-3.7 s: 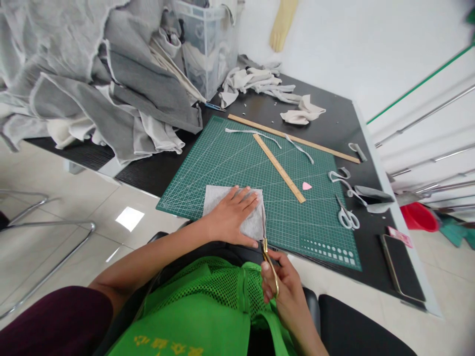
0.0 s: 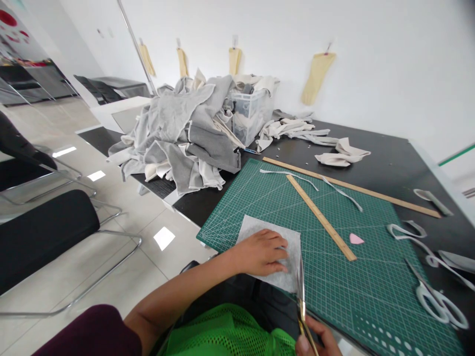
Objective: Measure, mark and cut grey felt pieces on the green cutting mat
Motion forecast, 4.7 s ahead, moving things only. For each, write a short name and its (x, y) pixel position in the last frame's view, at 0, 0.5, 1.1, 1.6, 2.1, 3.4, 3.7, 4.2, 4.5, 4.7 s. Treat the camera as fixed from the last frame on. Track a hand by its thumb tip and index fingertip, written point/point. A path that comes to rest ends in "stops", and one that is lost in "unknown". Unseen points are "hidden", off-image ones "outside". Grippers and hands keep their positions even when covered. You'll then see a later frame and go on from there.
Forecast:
gold-handled tailor's scissors: hidden (303, 316) (303, 314) (303, 318) (301, 311) (299, 291) stops
left hand: (289, 275)/(288, 260) (288, 276)/(287, 261) (290, 282)/(294, 242) (295, 278)/(294, 242) (288, 262)/(294, 241) (287, 240)/(293, 234) (288, 238)/(292, 233) stops

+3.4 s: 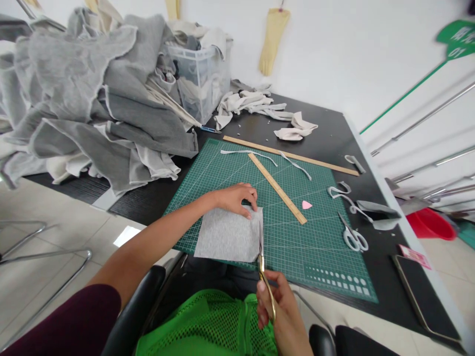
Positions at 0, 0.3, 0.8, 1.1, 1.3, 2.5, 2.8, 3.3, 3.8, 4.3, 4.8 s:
left hand: (251, 220)/(255, 213) (251, 218)/(254, 213) (252, 218)/(254, 212) (253, 217)/(254, 212) (253, 215)/(254, 213) (253, 216)/(258, 211) (254, 211)/(256, 211) (254, 208)/(256, 208) (254, 201)/(256, 202) (256, 201)/(254, 202) (255, 215)/(254, 206)
right hand: (260, 280)/(261, 279) (261, 281)/(261, 280) (262, 282)/(261, 281) (262, 282)/(261, 281) (262, 283)/(261, 282) (262, 282)/(261, 281) (263, 282)/(261, 282) (262, 282)/(261, 283) (264, 283)/(261, 282) (265, 286)/(260, 285) (269, 287)/(265, 289)

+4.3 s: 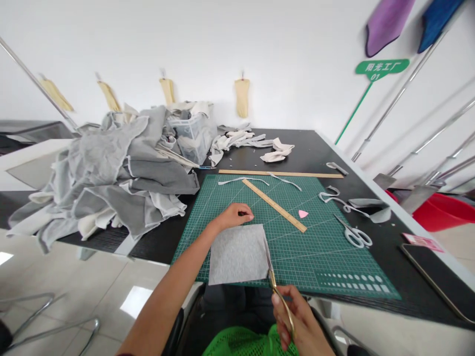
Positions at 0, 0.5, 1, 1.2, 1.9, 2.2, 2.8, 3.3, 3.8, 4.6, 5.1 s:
gold-handled tailor's scissors: (272, 281) (273, 280) (273, 279) (272, 280) (274, 280) (271, 276) (272, 277) (271, 277) (270, 277) (271, 279) (268, 270)
left hand: (253, 217)/(253, 219) (256, 230)/(254, 223) (264, 218)/(255, 216) (259, 228)/(259, 220) (259, 230)/(260, 220) (259, 229)/(260, 220) (260, 227)/(260, 220) (259, 230)/(263, 219) (260, 230)/(256, 226) stops
right hand: (275, 292)/(274, 296) (278, 291)/(278, 298) (277, 292)/(276, 297) (276, 292)/(274, 295) (277, 289)/(277, 297) (273, 286)/(274, 292) (273, 285)/(274, 292) (272, 285)/(274, 292) (271, 286)/(272, 292) (272, 291)/(273, 294) (270, 275)/(272, 283)

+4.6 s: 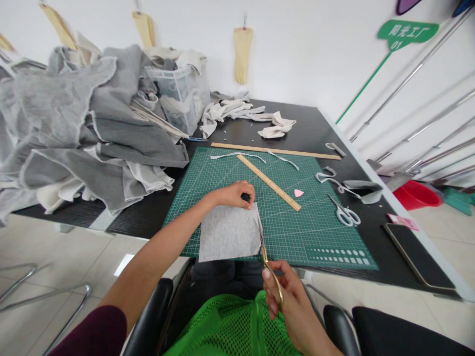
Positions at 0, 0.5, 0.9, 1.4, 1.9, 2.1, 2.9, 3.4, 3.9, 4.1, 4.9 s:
gold-handled tailor's scissors: (265, 257) (263, 248) (263, 247) (263, 249) (263, 250) (263, 251) (263, 252) (263, 254) (262, 255) (261, 255) (262, 248)
right hand: (266, 269)/(266, 271) (265, 254)/(266, 260) (265, 254)/(264, 261) (267, 253)/(266, 263) (265, 256)/(264, 264) (266, 257)/(265, 265) (266, 260)/(264, 266) (265, 260)/(264, 265) (263, 262)/(262, 266) (262, 262)/(263, 266) (262, 255)/(265, 261)

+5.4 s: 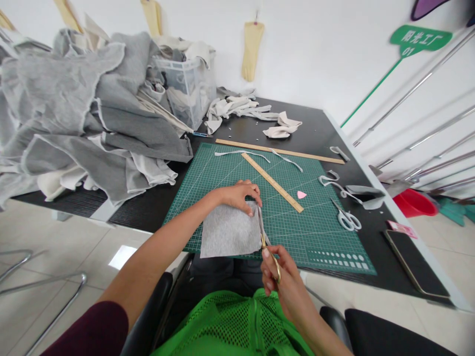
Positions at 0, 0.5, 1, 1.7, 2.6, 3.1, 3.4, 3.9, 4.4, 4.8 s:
gold-handled tailor's scissors: (264, 243) (264, 245) (265, 246) (264, 248) (269, 262) (275, 275) (274, 269) (269, 260) stops
square grey felt piece: (231, 230) (230, 230) (231, 230) (230, 230) (233, 239) (239, 246) stops
left hand: (253, 217)/(260, 208) (253, 218)/(260, 209) (253, 218)/(260, 209) (253, 217)/(260, 208) (252, 220)/(260, 197) (258, 259)/(261, 229) (258, 255)/(259, 227) (250, 246)/(256, 227) stops
right hand: (265, 249)/(265, 256) (265, 252)/(265, 260) (267, 251)/(266, 259) (267, 254)/(265, 262) (272, 270)/(270, 272) (279, 287)/(276, 289) (279, 281)/(278, 284) (273, 271)/(274, 273) stops

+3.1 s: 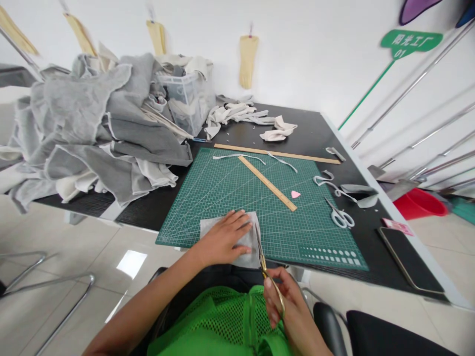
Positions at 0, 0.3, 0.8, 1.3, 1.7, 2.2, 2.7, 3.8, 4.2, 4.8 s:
gold-handled tailor's scissors: (264, 267) (264, 262) (259, 253) (260, 254) (260, 253) (261, 254) (261, 255) (260, 252) stops
left hand: (250, 253)/(254, 226) (250, 250)/(252, 224) (243, 242)/(249, 224) stops
right hand: (267, 278)/(266, 281) (267, 272)/(267, 276) (261, 263)/(264, 266) (260, 264)/(263, 267) (261, 264)/(263, 266) (261, 266)/(263, 267) (262, 266)/(264, 267) (260, 261)/(264, 263) stops

